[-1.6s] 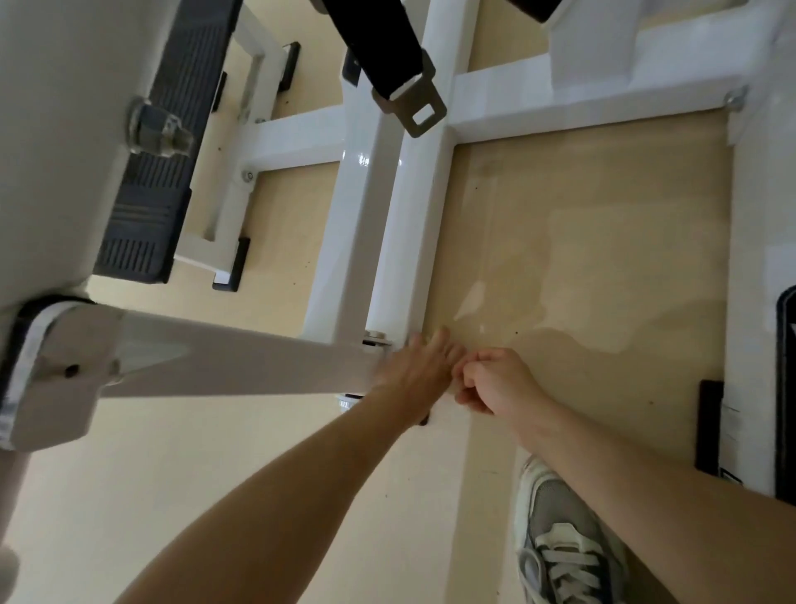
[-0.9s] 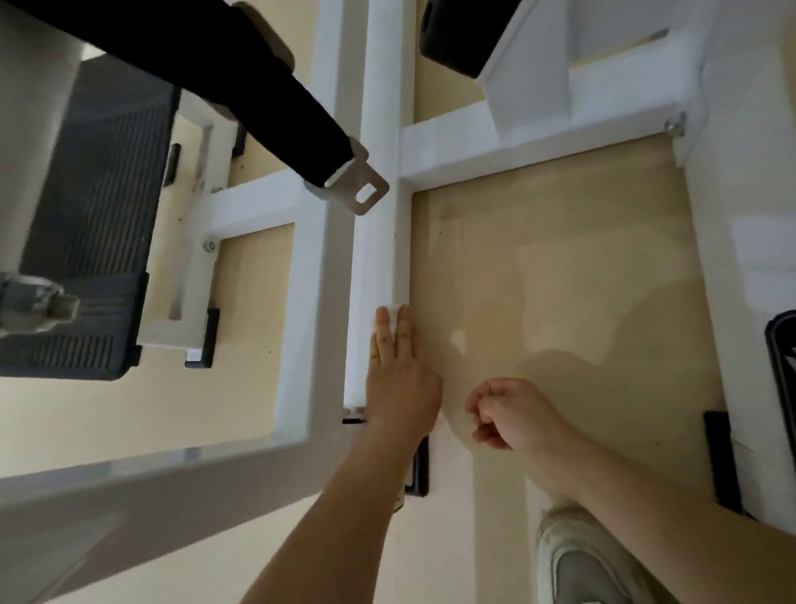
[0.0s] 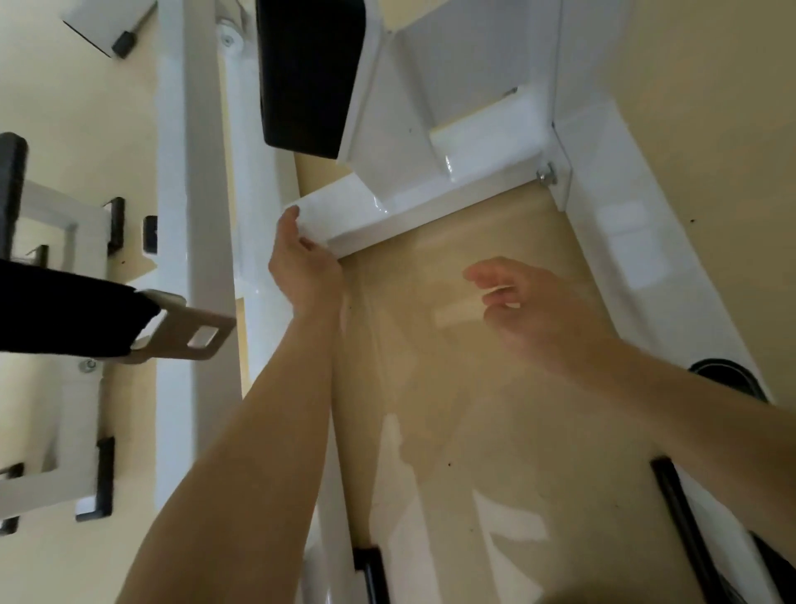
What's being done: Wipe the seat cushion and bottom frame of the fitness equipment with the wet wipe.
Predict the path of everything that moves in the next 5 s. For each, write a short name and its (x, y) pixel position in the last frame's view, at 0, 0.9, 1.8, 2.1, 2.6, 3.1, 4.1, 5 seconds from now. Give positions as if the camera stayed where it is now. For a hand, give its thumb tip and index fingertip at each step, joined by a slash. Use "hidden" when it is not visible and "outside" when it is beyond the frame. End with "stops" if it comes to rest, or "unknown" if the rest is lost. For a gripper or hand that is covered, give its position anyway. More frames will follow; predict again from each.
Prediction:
white wet wipe: hidden (629, 147) (703, 212) (617, 229) (648, 242) (709, 230) (610, 176) (607, 150)
left hand: (298, 241)/(291, 208) (619, 81)/(620, 147) (735, 205)/(710, 219) (612, 279)/(619, 259) (689, 266)/(673, 253) (711, 220)/(715, 231) (669, 208)/(638, 172) (624, 210)/(621, 189)
right hand: (482, 308)/(455, 275) (669, 136)/(656, 86) (666, 133)/(662, 151) (612, 235)/(628, 168) (618, 272)/(635, 181) (732, 169)/(715, 183) (612, 184)/(609, 177) (586, 166)/(590, 153)

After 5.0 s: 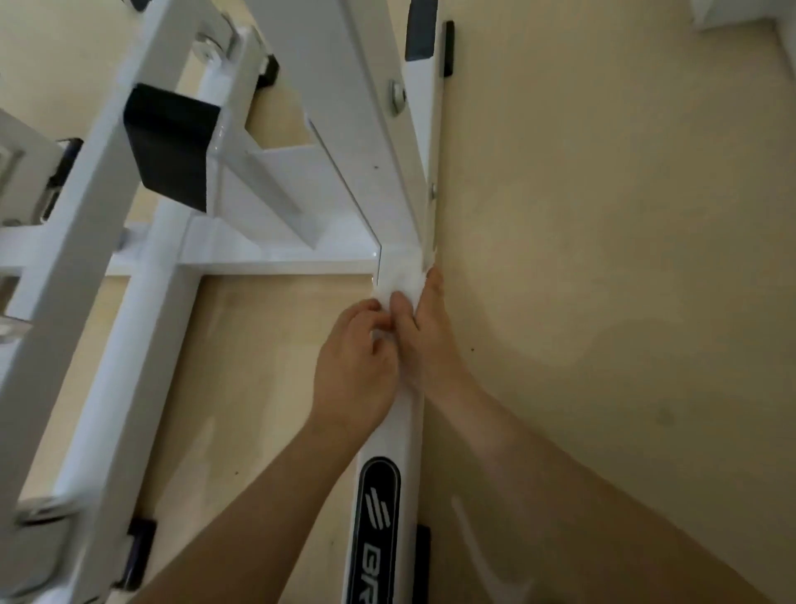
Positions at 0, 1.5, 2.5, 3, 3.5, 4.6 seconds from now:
white wet wipe: (403, 280) (393, 362) outside hidden hidden (437, 259)
left hand: (380, 331)/(394, 314) (375, 382)/(380, 335) outside unknown
right hand: (381, 287)/(418, 271) (409, 360)/(401, 341) outside outside (296, 18)/outside (391, 266)/(431, 252)

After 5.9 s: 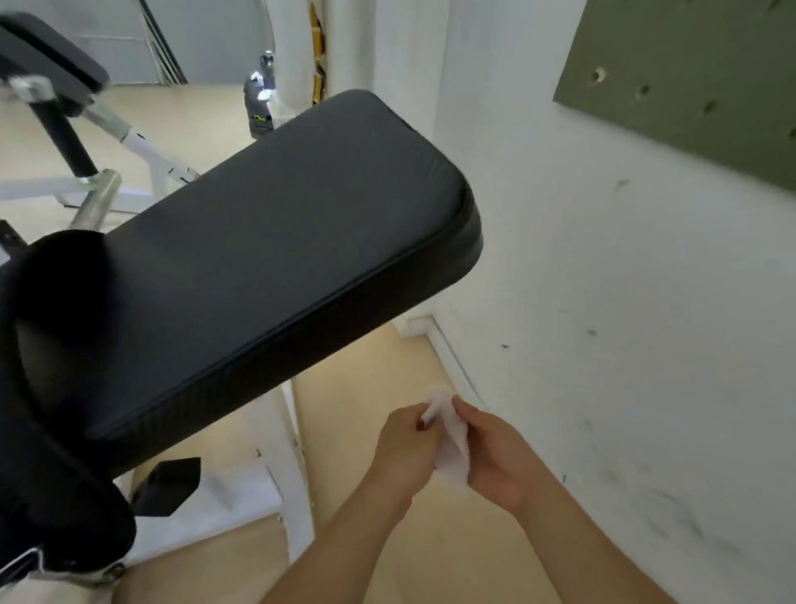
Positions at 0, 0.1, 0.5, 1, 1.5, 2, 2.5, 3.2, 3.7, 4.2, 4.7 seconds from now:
white wet wipe: (449, 438) (486, 427) (551, 130) outside (299, 9) outside outside (231, 182) (272, 311) (296, 388) (292, 437)
left hand: (443, 421)/(457, 435) (471, 402)/(482, 434) (491, 18)/(524, 76) outside outside/(222, 2) outside outside (230, 210)/(224, 213) (311, 310)/(311, 320) (331, 388)/(333, 395) (284, 431)/(300, 447)
right hand: (452, 402)/(421, 415) (485, 390)/(456, 400) (588, 98)/(530, 159) (521, 11)/(490, 22) outside/(318, 7) outside outside (223, 170)/(217, 174) (247, 302)/(240, 315) (276, 389)/(260, 407) (270, 408)/(257, 428)

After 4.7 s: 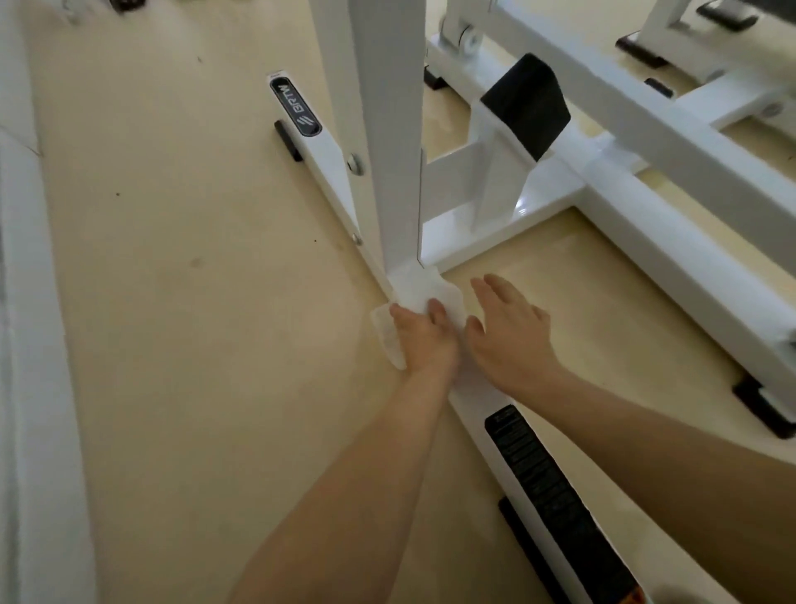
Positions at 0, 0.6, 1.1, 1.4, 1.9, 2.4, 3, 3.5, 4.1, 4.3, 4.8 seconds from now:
white wet wipe: (415, 305) (416, 328) (426, 339) (439, 359) (431, 372) (509, 498) (516, 459) (503, 440) (523, 471) (558, 519) (486, 411)
left hand: (429, 300)/(400, 302) (444, 310)/(413, 320) (451, 378)/(443, 340) (509, 381)/(427, 344) (454, 454)/(442, 410) (422, 471)/(428, 434) (454, 454)/(455, 424) (473, 439)/(447, 422) (533, 500)/(497, 473) (589, 567)/(525, 529) (497, 431)/(455, 409)
right hand: (470, 315)/(473, 276) (484, 358)/(481, 309) (459, 349)/(435, 326) (447, 339)/(443, 290) (422, 411)/(438, 406) (552, 572)/(573, 531) (530, 556)/(493, 501) (499, 525)/(478, 443) (526, 466)/(526, 407) (573, 531)/(557, 472) (485, 388)/(482, 343)

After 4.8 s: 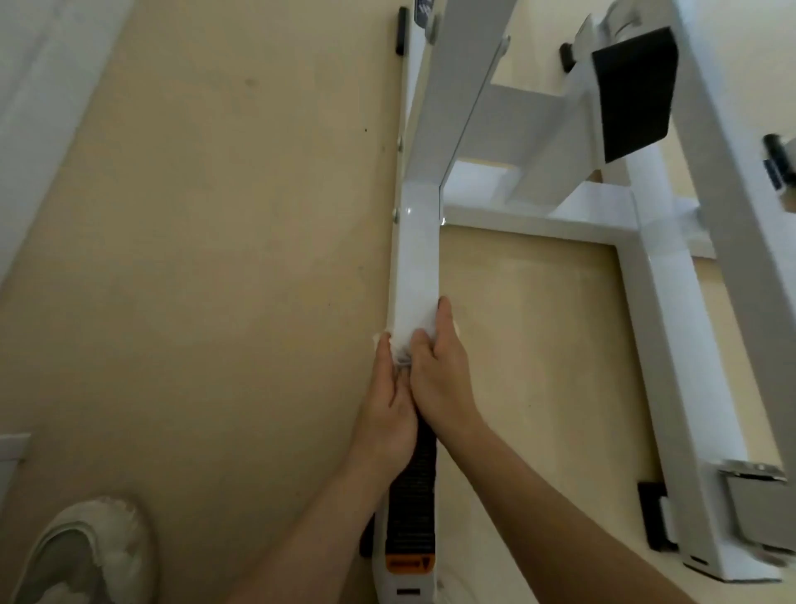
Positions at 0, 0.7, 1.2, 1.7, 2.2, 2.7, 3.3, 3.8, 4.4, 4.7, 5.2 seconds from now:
white wet wipe: (408, 346) (409, 280) (413, 280) (433, 262) (465, 203) (448, 224) (449, 269) (443, 470) (449, 477) (442, 517) (447, 319)
left hand: (405, 363)/(383, 327) (394, 317)/(399, 281) (408, 294)/(399, 256) (420, 296)/(420, 246) (408, 271)/(441, 219) (412, 274)/(431, 210) (406, 299)/(429, 265) (424, 438)/(428, 414) (450, 437)/(448, 416) (444, 426)/(458, 408) (446, 331)/(461, 303)
right hand: (421, 326)/(445, 292) (408, 279)/(435, 246) (414, 312)/(422, 274) (444, 245)/(441, 224) (481, 222)/(472, 201) (427, 210)/(413, 230) (432, 274)/(432, 262) (412, 500)/(408, 457) (391, 515)/(423, 440) (419, 539)/(433, 484) (382, 348)/(405, 298)

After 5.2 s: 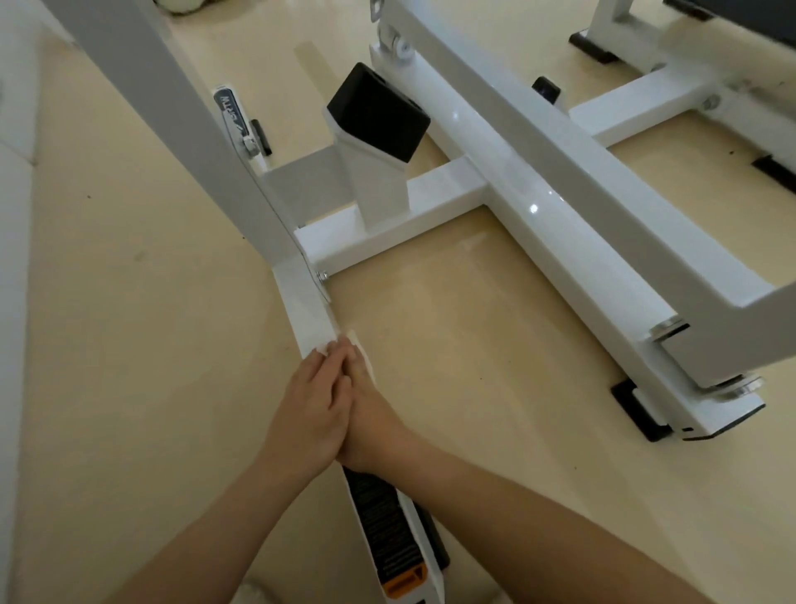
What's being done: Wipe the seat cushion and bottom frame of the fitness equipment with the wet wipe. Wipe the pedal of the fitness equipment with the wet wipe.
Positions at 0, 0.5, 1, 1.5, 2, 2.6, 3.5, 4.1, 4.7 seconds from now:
white wet wipe: (358, 354) (339, 462) (341, 354) (299, 194) (131, 38) hidden hidden hidden hidden
left hand: (343, 370)/(350, 338) (320, 378)/(337, 364) (325, 370)/(320, 322) (257, 167)/(273, 195) (35, 16)/(98, 38) unknown
right hand: (316, 408)/(313, 358) (346, 509)/(344, 515) (353, 346)/(326, 338) (299, 155)/(302, 202) (185, 78)/outside unknown

